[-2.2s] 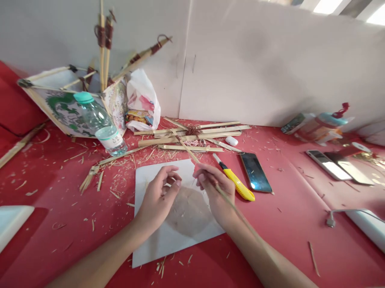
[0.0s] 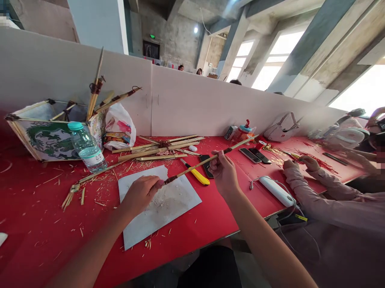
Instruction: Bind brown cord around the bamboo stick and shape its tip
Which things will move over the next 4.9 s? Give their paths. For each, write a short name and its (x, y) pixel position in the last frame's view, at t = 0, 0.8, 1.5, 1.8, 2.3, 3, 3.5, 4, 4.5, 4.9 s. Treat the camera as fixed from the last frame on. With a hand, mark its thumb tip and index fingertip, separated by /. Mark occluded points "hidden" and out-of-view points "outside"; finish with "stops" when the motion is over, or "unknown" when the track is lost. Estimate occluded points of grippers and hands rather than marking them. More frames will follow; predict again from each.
bamboo stick with brown cord bindings: (203, 162) (164, 230) (179, 229) (186, 226) (189, 223) (194, 221) (195, 220) (192, 214) (204, 234) (214, 200)
left hand: (163, 181)/(160, 189) (139, 160)/(145, 167) (153, 168)/(153, 176) (155, 174)/(163, 178) (151, 172)/(155, 170) (148, 177)/(151, 176) (150, 178)/(150, 178) (153, 184)/(150, 176) stops
right hand: (219, 151)/(213, 154) (149, 213)/(147, 223) (165, 200)/(159, 211) (168, 191)/(162, 199) (161, 185)/(158, 178) (165, 189)/(161, 180) (171, 192)/(166, 184) (173, 193)/(167, 185) (180, 202)/(169, 191) (199, 161)/(197, 160)

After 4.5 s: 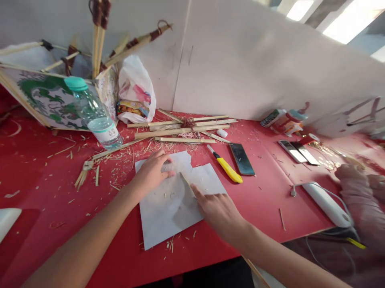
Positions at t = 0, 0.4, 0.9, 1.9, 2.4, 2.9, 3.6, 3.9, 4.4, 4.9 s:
bamboo stick with brown cord bindings: (236, 248) (253, 208) (244, 236) (233, 243) (217, 218) (235, 244) (235, 240) (231, 233) (232, 234) (234, 227)
right hand: (205, 200)/(191, 183) (236, 154)/(231, 152) (203, 180)/(195, 172) (201, 198)/(185, 176) (200, 192)/(184, 174) (209, 200)/(189, 184) (209, 201)/(188, 184) (206, 199)/(186, 182) (207, 198)/(187, 180) (200, 189)/(185, 170)

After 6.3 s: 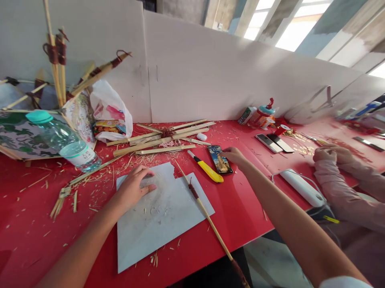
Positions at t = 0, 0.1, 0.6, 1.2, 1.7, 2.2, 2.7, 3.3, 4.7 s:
black smartphone: (220, 159) (220, 160) (221, 160) (157, 184) (159, 201) (156, 194) (157, 195) (219, 157) (150, 189)
left hand: (155, 184)/(154, 177) (155, 183)/(154, 177) (155, 184)/(154, 177) (128, 173)/(163, 165) (143, 169)/(171, 173) (136, 166)/(165, 169) (136, 168)/(164, 167) (134, 166)/(146, 167) (141, 174)/(147, 161)
right hand: (220, 154)/(222, 154) (219, 150)/(221, 153) (213, 162)/(225, 145) (153, 203)/(166, 156) (164, 183)/(164, 169) (164, 192)/(169, 170) (162, 191)/(165, 168) (226, 156)/(221, 145) (154, 189)/(160, 161)

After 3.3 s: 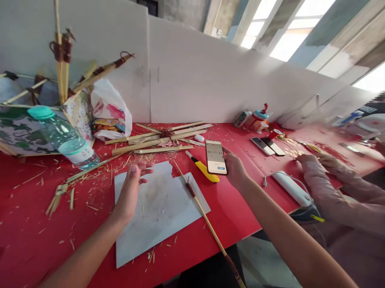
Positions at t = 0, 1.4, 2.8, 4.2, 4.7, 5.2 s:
black smartphone: (216, 158) (149, 186) (150, 189) stops
left hand: (134, 163)/(146, 165) (141, 172)/(146, 160) (144, 175)/(148, 163) (142, 172)/(148, 165) (142, 170)/(147, 166) (145, 172)/(149, 165)
right hand: (222, 157)/(218, 146) (154, 186)/(160, 159) (156, 192)/(160, 163) stops

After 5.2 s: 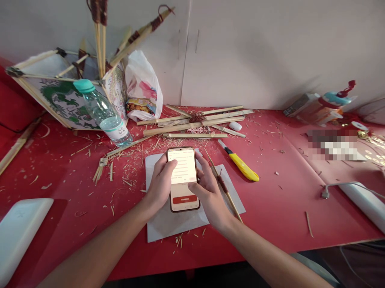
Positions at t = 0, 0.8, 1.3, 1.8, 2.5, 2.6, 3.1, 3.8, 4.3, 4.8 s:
bamboo stick with brown cord bindings: (239, 216) (239, 216) (239, 216) (239, 216) (239, 216) (239, 216) (239, 216) (268, 254) outside outside
black smartphone: (183, 179) (183, 180) (183, 180) (213, 171) (257, 151) (255, 151) (250, 154) stops
left hand: (177, 159)/(181, 151) (178, 158)/(182, 153) (171, 154)/(182, 152) (168, 149)/(181, 154) (173, 152)/(185, 159) (175, 152)/(186, 160) (177, 154)/(185, 161) (185, 168)/(188, 165) (183, 169)/(187, 166) (187, 161)/(188, 165)
right hand: (189, 184)/(194, 151) (192, 179)/(194, 153) (192, 180)/(194, 153) (225, 164)/(223, 147) (265, 142)/(256, 140) (261, 140)/(253, 143) (258, 144)/(257, 144) (227, 189)/(220, 175) (219, 195)/(208, 180) (197, 203)/(192, 182)

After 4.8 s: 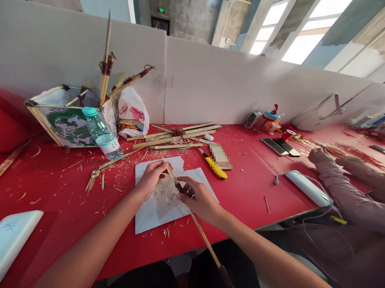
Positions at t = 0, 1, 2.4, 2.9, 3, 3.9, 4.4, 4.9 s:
bamboo stick with brown cord bindings: (199, 226) (207, 227) (211, 223) (223, 240) (212, 220) (213, 224) (219, 229) (209, 221)
left hand: (169, 163)/(171, 167) (174, 165)/(167, 159) (172, 179)/(171, 174) stops
right hand: (179, 195)/(175, 180) (181, 185)/(175, 174) (188, 189)/(183, 178) (192, 193)/(185, 182) (189, 189)/(182, 180) (189, 189)/(184, 182) (191, 191)/(184, 183) (184, 184)/(178, 176)

